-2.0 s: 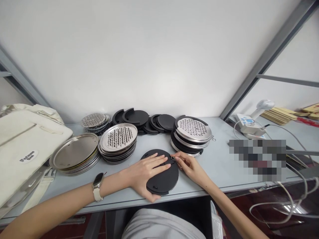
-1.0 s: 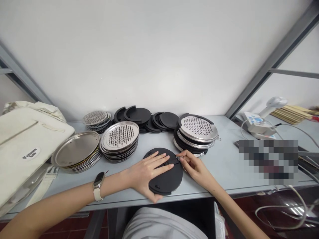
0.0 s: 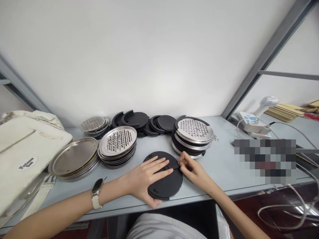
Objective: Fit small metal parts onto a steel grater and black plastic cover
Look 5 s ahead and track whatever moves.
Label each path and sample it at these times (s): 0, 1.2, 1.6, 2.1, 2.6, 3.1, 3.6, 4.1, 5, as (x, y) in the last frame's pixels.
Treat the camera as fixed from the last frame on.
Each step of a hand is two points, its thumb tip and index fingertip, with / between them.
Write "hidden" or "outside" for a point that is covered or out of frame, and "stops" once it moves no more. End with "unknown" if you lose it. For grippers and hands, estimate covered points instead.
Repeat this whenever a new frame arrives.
right hand: (180, 163)/(182, 165) (179, 161)/(182, 166) (179, 161)/(181, 165) (180, 161)/(177, 162) (181, 161)/(176, 161) (181, 160)/(181, 162) (180, 161)/(178, 160) stops

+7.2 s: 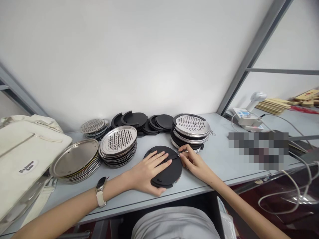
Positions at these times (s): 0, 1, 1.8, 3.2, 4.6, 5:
round black plastic grater cover: (163, 167) (165, 170) (165, 171) (165, 171) (163, 167) (156, 159)
small metal ring clip: (178, 153) (179, 155) (180, 158) hidden hidden (181, 176)
left hand: (162, 191)/(172, 161) (163, 197)/(175, 169) (163, 197)/(175, 170) (164, 196)/(175, 169) (164, 191)/(172, 164) (161, 177)/(165, 154)
right hand: (180, 154)/(180, 153) (180, 155)/(182, 159) (181, 154)/(183, 160) (186, 158)/(195, 168) (190, 215)/(178, 211) (182, 178)/(181, 180)

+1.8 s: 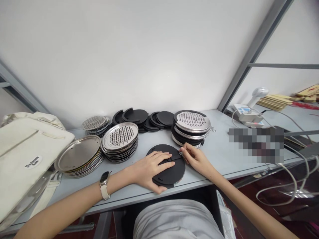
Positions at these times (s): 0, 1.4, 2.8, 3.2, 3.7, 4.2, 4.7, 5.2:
round black plastic grater cover: (165, 165) (166, 165) (164, 162) (157, 155) (157, 148) (155, 146) (157, 148) (157, 150)
small metal ring clip: (181, 153) hidden hidden (181, 169) (160, 134) (166, 137) (167, 137) (167, 134)
left hand: (164, 190)/(176, 164) (165, 189)/(176, 163) (165, 185)/(173, 159) (162, 172)/(166, 150) (153, 148)/(161, 145) (153, 146)/(160, 146) (152, 149)/(160, 147) (155, 155)/(165, 146)
right hand: (181, 149)/(184, 155) (186, 153)/(195, 162) (190, 207)/(179, 203) (182, 171)/(181, 174) (168, 135)/(165, 136) (170, 137)/(167, 135) (171, 140)/(167, 135) (170, 139)/(165, 133)

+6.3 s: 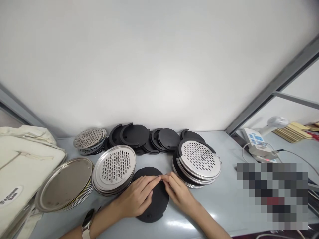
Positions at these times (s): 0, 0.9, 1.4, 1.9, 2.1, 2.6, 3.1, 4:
small metal ring clip: (161, 178) (162, 180) (164, 182) (166, 173) (162, 175) stops
left hand: (150, 192)/(161, 177) (149, 194)/(163, 184) (148, 196)/(162, 187) (150, 196)/(163, 189) (149, 196)/(162, 189) (149, 195)/(162, 189) (149, 195)/(163, 188) (156, 198)/(167, 191)
right hand: (167, 183)/(159, 179) (165, 183)/(161, 178) (164, 185)/(155, 176) (169, 177)/(164, 163) (166, 179)/(160, 168) (167, 177)/(158, 169) (168, 180)/(159, 176) (169, 181)/(161, 175)

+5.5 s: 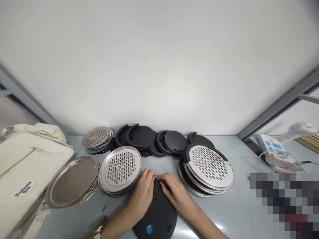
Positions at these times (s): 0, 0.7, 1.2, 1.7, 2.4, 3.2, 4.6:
right hand: (163, 183)/(156, 181) (157, 193)/(156, 179) (157, 194)/(155, 178) (156, 196)/(156, 178) (155, 201)/(155, 178) stops

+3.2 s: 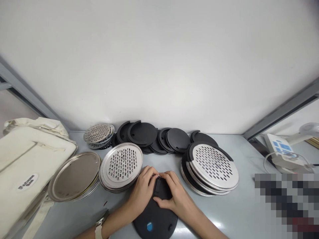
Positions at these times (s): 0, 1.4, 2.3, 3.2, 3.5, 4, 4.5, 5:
right hand: (157, 197)/(157, 176) (157, 197)/(158, 179) (156, 197)/(158, 180) (156, 198)/(158, 180) (156, 198)/(158, 181) (157, 198)/(159, 182) (157, 198)/(158, 180) (158, 193)/(159, 182)

